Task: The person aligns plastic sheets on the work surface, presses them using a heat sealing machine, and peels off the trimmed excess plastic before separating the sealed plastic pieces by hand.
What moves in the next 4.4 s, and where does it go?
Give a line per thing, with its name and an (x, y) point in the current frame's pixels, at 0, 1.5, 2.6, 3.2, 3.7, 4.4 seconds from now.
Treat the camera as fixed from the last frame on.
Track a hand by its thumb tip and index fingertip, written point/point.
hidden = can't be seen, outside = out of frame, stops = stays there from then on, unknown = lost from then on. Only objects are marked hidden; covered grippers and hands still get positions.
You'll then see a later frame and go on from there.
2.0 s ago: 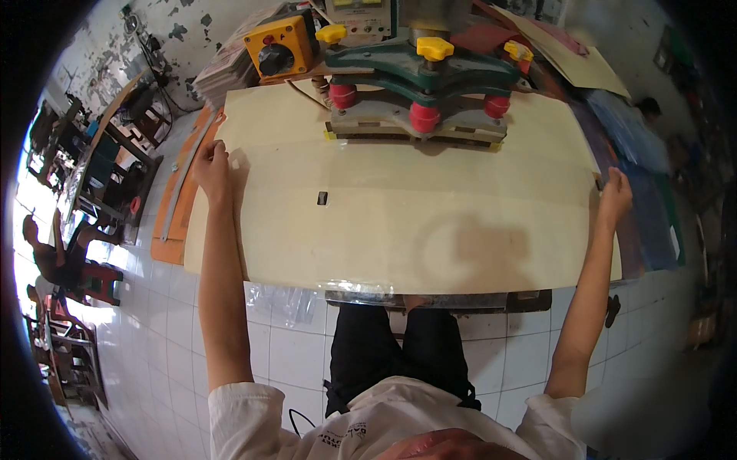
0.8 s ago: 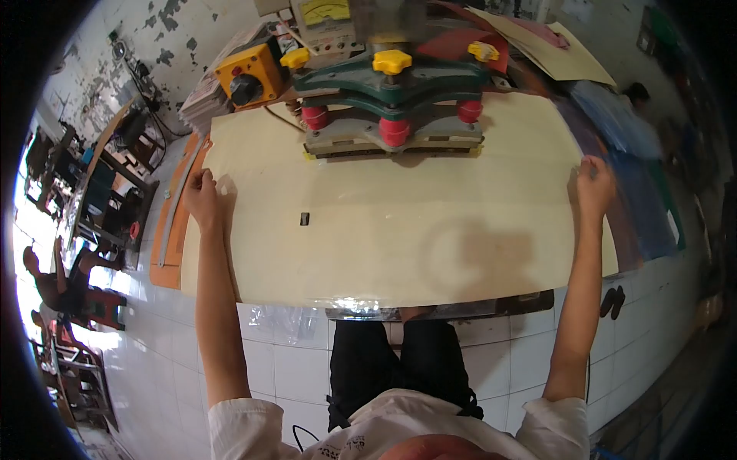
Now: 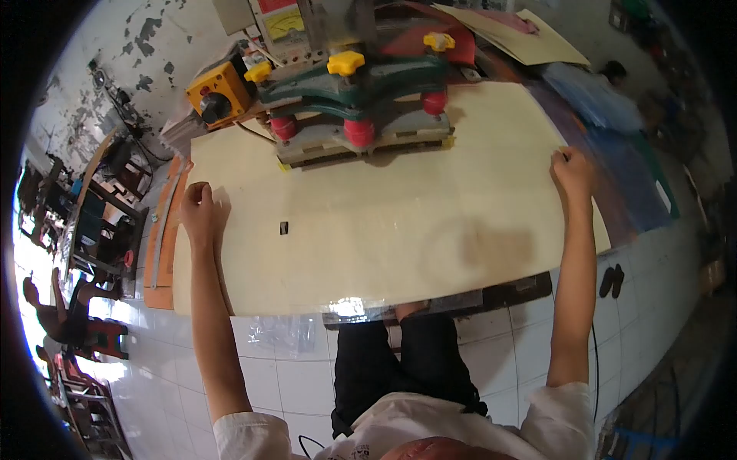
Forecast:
clear plastic sheet: (389, 239) (391, 235) (380, 238) (337, 243) (321, 243) (341, 241)
left hand: (203, 187)/(204, 186) (222, 189)/(223, 186) (227, 188)/(226, 185) (261, 191)/(255, 171) (271, 197)/(256, 173) (271, 198)/(258, 173)
right hand: (558, 153)/(566, 152) (567, 158)/(576, 160) (558, 159)/(563, 156) (542, 237)/(542, 229) (606, 306)/(618, 298) (650, 282)/(650, 274)

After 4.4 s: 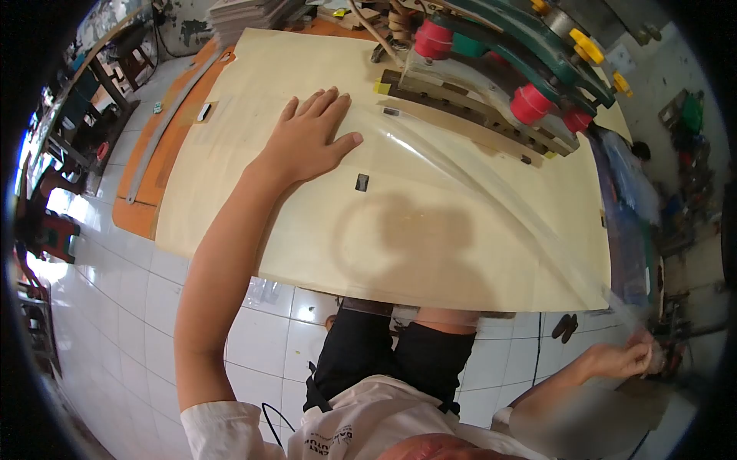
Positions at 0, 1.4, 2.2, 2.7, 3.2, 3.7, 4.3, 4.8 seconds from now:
clear plastic sheet: (438, 224) (455, 224) (524, 255) (532, 274) (520, 269) (539, 235) (591, 240) (579, 209)
left hand: (353, 136)/(341, 97) (360, 111)/(350, 104) (420, 123)/(434, 115) (439, 142)/(438, 131) (480, 154)/(455, 150) (472, 112)/(455, 88) (598, 152)/(600, 140) (590, 127)/(589, 118)
right hand: (647, 348)/(646, 342) (565, 187)/(566, 192) (632, 238)/(632, 233) (639, 243)/(638, 236) (605, 216)/(609, 198) (600, 162)/(590, 154) (612, 167)/(603, 159) (607, 152)/(596, 146)

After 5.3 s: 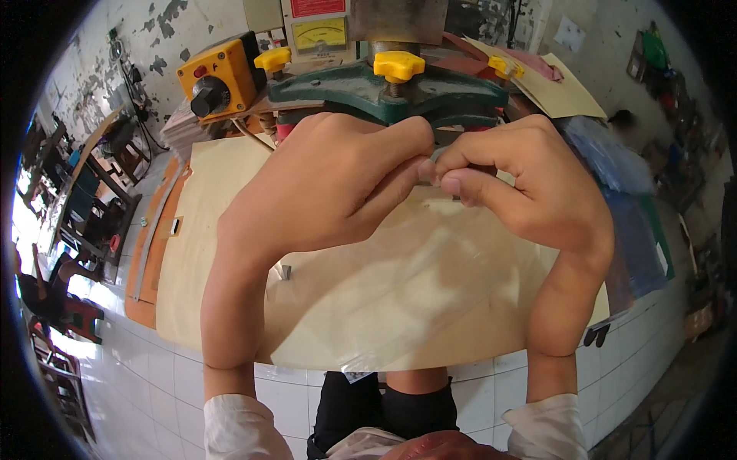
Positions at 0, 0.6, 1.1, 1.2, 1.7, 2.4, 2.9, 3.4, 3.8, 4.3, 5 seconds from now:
clear plastic sheet: (397, 276) (402, 275) (395, 271) (398, 270) (393, 268) (375, 269) (361, 262) (369, 258) (370, 242) (376, 237) (371, 243)
left hand: (417, 167)/(402, 164) (398, 162)/(382, 168) (357, 143)/(341, 147) (281, 162)/(275, 176) unknown
right hand: (457, 178)/(452, 173) (460, 188)/(455, 180) (476, 174)/(472, 172) (482, 167)/(476, 167) (491, 163)/(489, 164) (555, 154)/(547, 156) (541, 142)/(538, 150) (544, 134)/(543, 138) (516, 116)/(521, 128) (510, 111)/(511, 117) (476, 132)/(477, 136)

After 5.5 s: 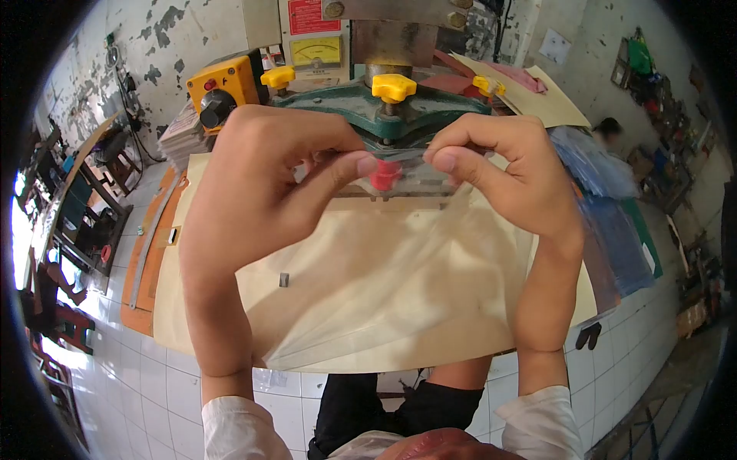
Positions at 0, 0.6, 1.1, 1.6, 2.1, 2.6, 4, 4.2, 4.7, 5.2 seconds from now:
clear plastic sheet: (380, 253) (385, 244) (389, 243) (389, 239) (394, 231) (464, 239) (402, 223) (401, 224) (379, 212) (379, 219)
left hand: (363, 166)/(344, 159) (342, 150)/(324, 147) (344, 149)/(325, 151) (353, 155)/(343, 137) (341, 141)/(341, 129) (359, 161)/(360, 149) (318, 127)/(318, 114) (313, 130)/(312, 120) (309, 127)/(313, 106) (315, 137)/(322, 118)
right hand: (444, 158)/(440, 158) (494, 150)/(485, 152) (499, 148)/(489, 154) (509, 136)/(499, 144) (522, 130)/(509, 141) (505, 157)/(499, 158) (492, 154)/(492, 159) (495, 152)/(496, 158) (474, 143)/(477, 141) (475, 153)/(468, 140)

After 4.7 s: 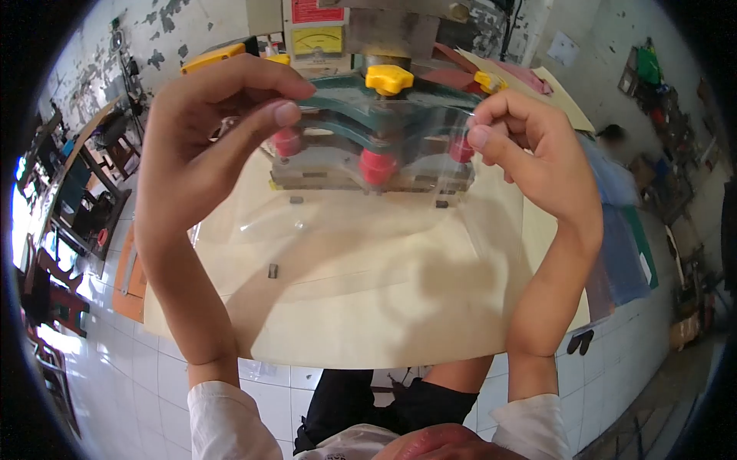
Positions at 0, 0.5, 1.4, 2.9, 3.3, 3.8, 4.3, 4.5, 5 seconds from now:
clear plastic sheet: (363, 207) (363, 215) (368, 279) (361, 376) (362, 379) (358, 380) (349, 386) (368, 404) (479, 412)
left hand: (290, 116)/(296, 93) (296, 126)/(304, 105) (344, 354)/(337, 324) (322, 431)/(364, 330) (322, 443)/(367, 344) (323, 444)/(340, 344) (366, 445)/(380, 377) outside/(425, 416) (436, 442)/(492, 424)
right hand: (470, 138)/(474, 136) (471, 149)/(464, 135) (500, 191)/(485, 187) (538, 329)/(529, 321) (540, 339)/(532, 330) (529, 345)/(521, 338) (538, 373)/(499, 352) (479, 356)/(454, 341) (552, 362)/(543, 361)

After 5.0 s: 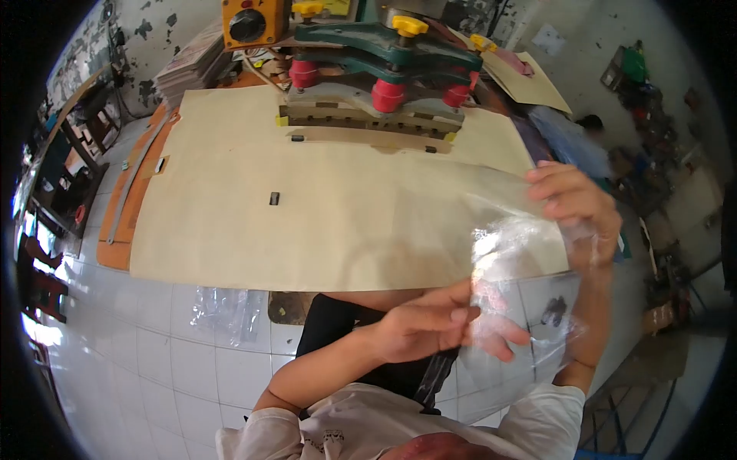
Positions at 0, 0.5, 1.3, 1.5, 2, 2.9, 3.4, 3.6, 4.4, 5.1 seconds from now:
clear plastic sheet: (495, 276) (518, 256) (392, 218) (369, 226) (354, 227) (362, 224) (363, 220) (362, 221) (338, 226) (342, 226)
left hand: (461, 312)/(506, 299) (458, 251)/(451, 188) (266, 158)/(269, 153) (233, 150)/(240, 146) (203, 158)/(207, 154) (266, 139)/(260, 123) (273, 150)/(258, 124) (272, 150)/(257, 125) (288, 154)/(272, 122) (289, 154)/(268, 124)
right hand: (548, 224)/(542, 215) (597, 175)/(599, 173) (548, 176)/(543, 173) (535, 171)/(529, 169) (516, 175)/(508, 173) (457, 166)/(465, 145) (448, 170)/(459, 142) (448, 171)/(457, 144) (445, 163)/(455, 145) (447, 163)/(455, 143)

